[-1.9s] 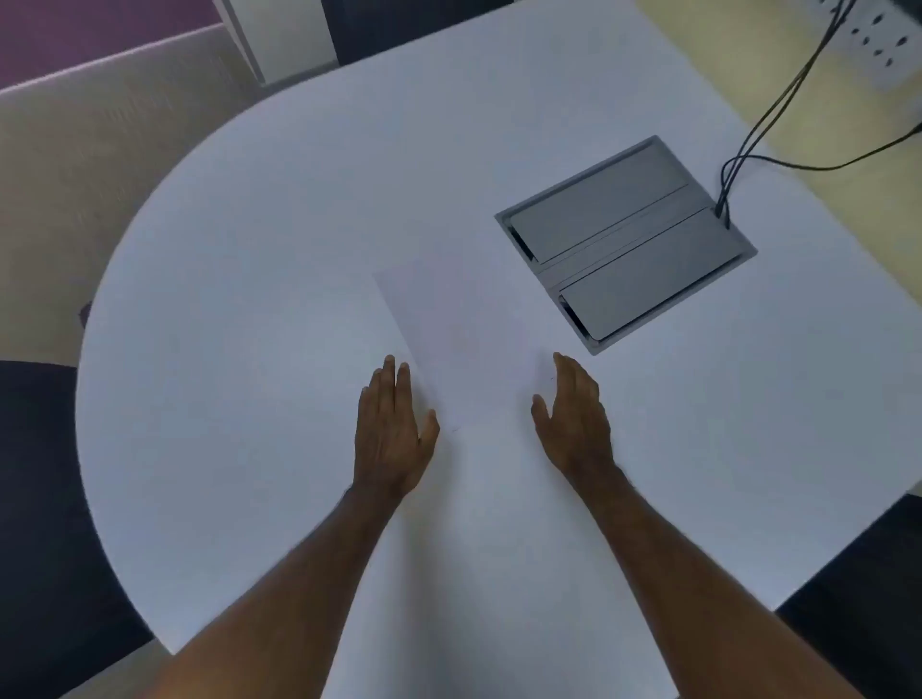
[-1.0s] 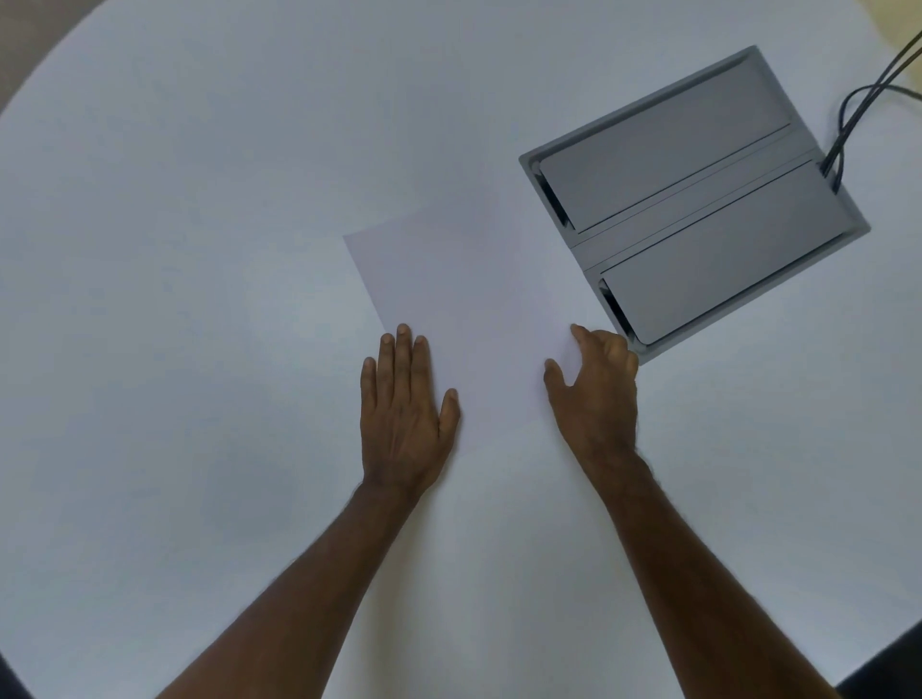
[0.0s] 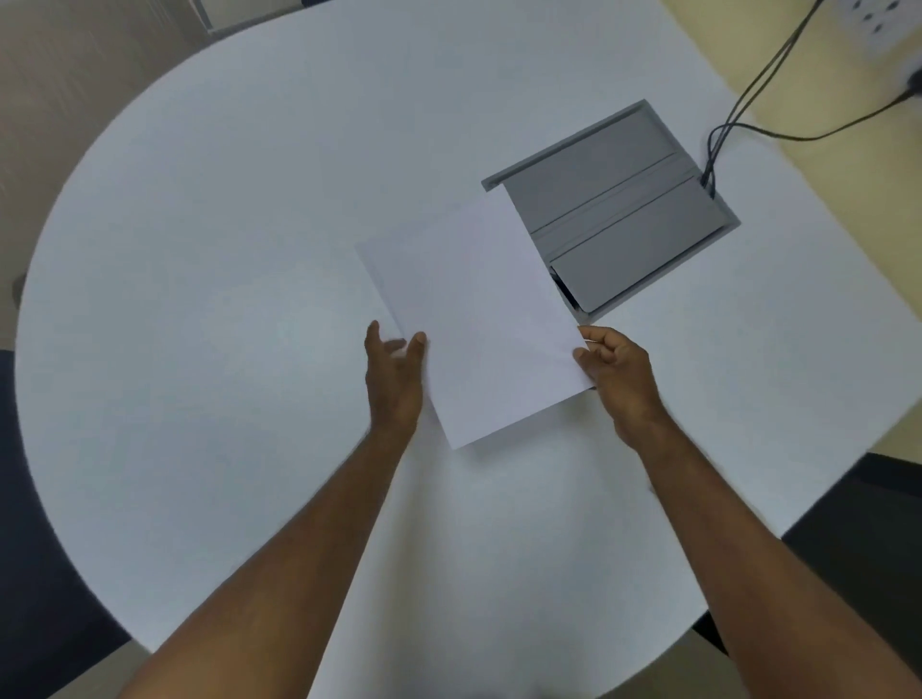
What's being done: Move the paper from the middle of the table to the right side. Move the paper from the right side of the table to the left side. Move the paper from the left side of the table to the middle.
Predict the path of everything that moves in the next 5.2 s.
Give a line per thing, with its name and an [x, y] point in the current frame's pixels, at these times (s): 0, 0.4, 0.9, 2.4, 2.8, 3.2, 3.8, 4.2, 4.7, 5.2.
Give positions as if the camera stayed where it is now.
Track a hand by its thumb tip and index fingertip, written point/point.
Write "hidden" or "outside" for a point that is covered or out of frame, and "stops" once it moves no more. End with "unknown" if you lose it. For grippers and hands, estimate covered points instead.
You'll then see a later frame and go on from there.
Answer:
white paper sheet: [484, 316] [573, 373] [669, 429] [702, 438] [719, 422] stops
white paper sheet: hidden [450, 295] [450, 295] [450, 295] [450, 295] [450, 295] [450, 295] [453, 296] [465, 333] [395, 405]
left hand: [420, 340]/[392, 333] [517, 396]/[519, 412] [634, 441]/[625, 451] [668, 473]/[645, 430] [577, 432]/[550, 397] [453, 379]/[424, 348] [440, 365]/[403, 323] [430, 363]/[391, 321] [391, 367]/[396, 384] [312, 418]/[314, 429]
right hand: [583, 359]/[579, 339] [697, 419]/[687, 398] [783, 454]/[779, 431] [738, 488]/[758, 447] [668, 421]/[673, 399] [543, 336]/[564, 310] [522, 329]/[538, 304] [539, 323]/[537, 311] [530, 416]/[537, 400] [469, 456]/[488, 431]

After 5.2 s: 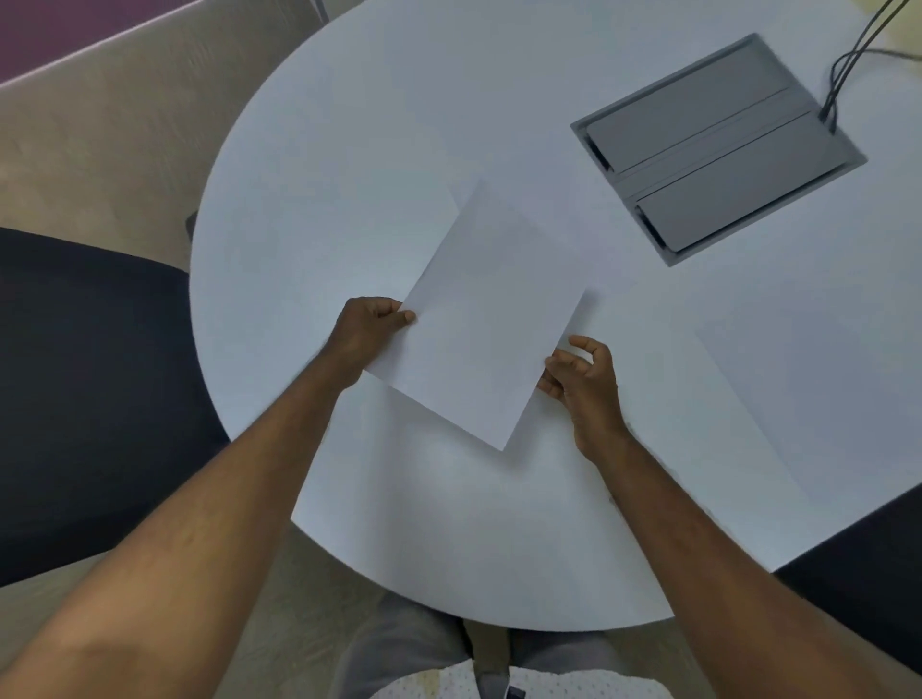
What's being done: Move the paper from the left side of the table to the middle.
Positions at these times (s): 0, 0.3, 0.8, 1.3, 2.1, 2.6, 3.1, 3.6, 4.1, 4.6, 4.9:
white paper sheet: [480, 317] [410, 331] [331, 333] [327, 317] [329, 312] [312, 319] stops
white paper sheet: [555, 205] [555, 205] [555, 205] [555, 205] [555, 205] [555, 205] [555, 205] [555, 205] [539, 233] [556, 252] [523, 290]
left hand: [410, 316]/[411, 327] [341, 310]/[338, 323] [265, 301]/[262, 309] [268, 352]/[241, 322] [268, 359]/[242, 326] [279, 351]/[253, 319] [439, 311]/[419, 279] [522, 281]/[498, 250] [523, 290]/[503, 258] [511, 299]/[478, 280] [470, 347]/[472, 344]
right hand: [546, 364]/[565, 344] [455, 389]/[469, 365] [373, 398]/[393, 360] [356, 382]/[378, 341] [355, 382]/[375, 338] [371, 377]/[390, 337] [526, 345]/[541, 319] [606, 285]/[632, 259] [608, 257]/[622, 250] [617, 288]/[614, 289] [594, 350]/[593, 348]

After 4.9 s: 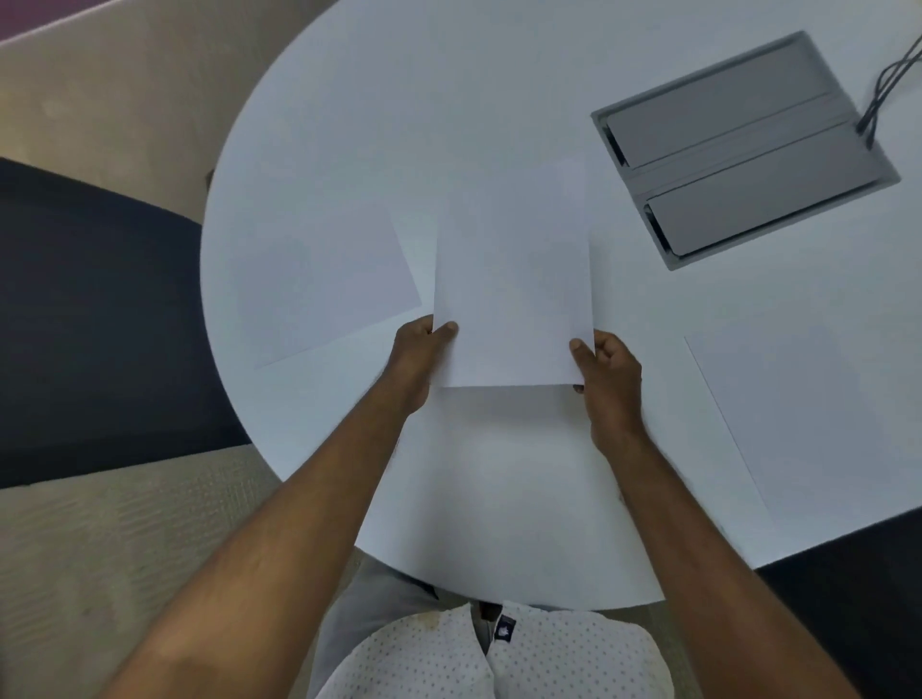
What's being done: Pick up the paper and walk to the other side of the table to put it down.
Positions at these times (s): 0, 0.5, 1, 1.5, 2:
white paper sheet: [513, 277] [336, 346] outside outside outside
left hand: [454, 327]/[458, 324] [244, 408]/[255, 398] outside outside outside
right hand: [573, 344]/[573, 341] [385, 401]/[386, 399] outside outside outside

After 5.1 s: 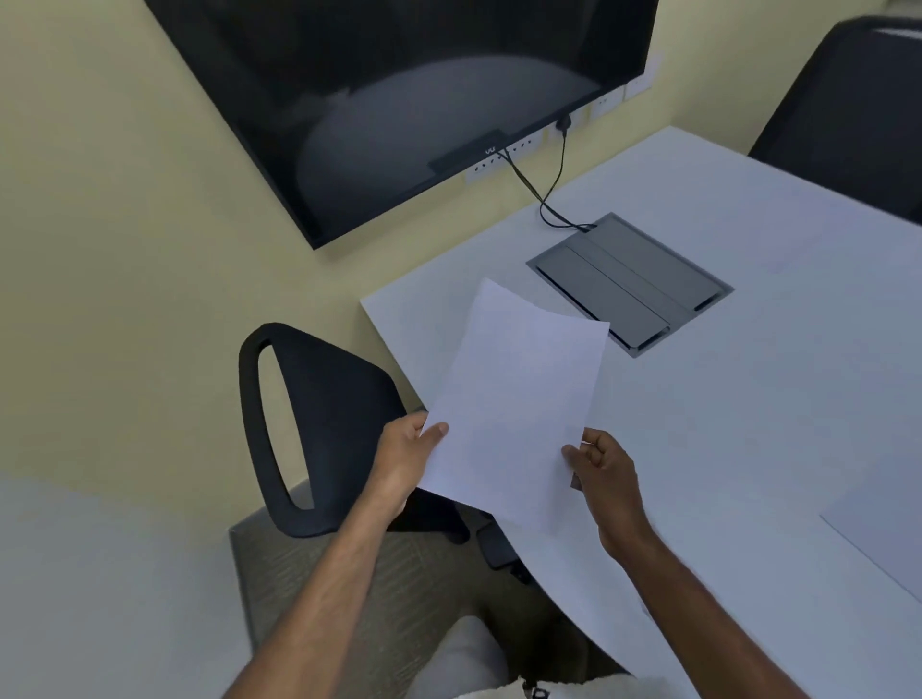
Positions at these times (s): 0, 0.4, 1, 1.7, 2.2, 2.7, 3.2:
white paper sheet: [513, 405] [523, 385] [496, 390] [491, 376] [500, 373] stops
left hand: [445, 421]/[456, 422] [461, 378]/[463, 388] [457, 377]/[458, 384] [446, 372]/[450, 356] [450, 380]/[460, 358] stops
right hand: [568, 445]/[569, 437] [555, 433]/[556, 426] [519, 437]/[532, 428] [491, 435]/[509, 415] stops

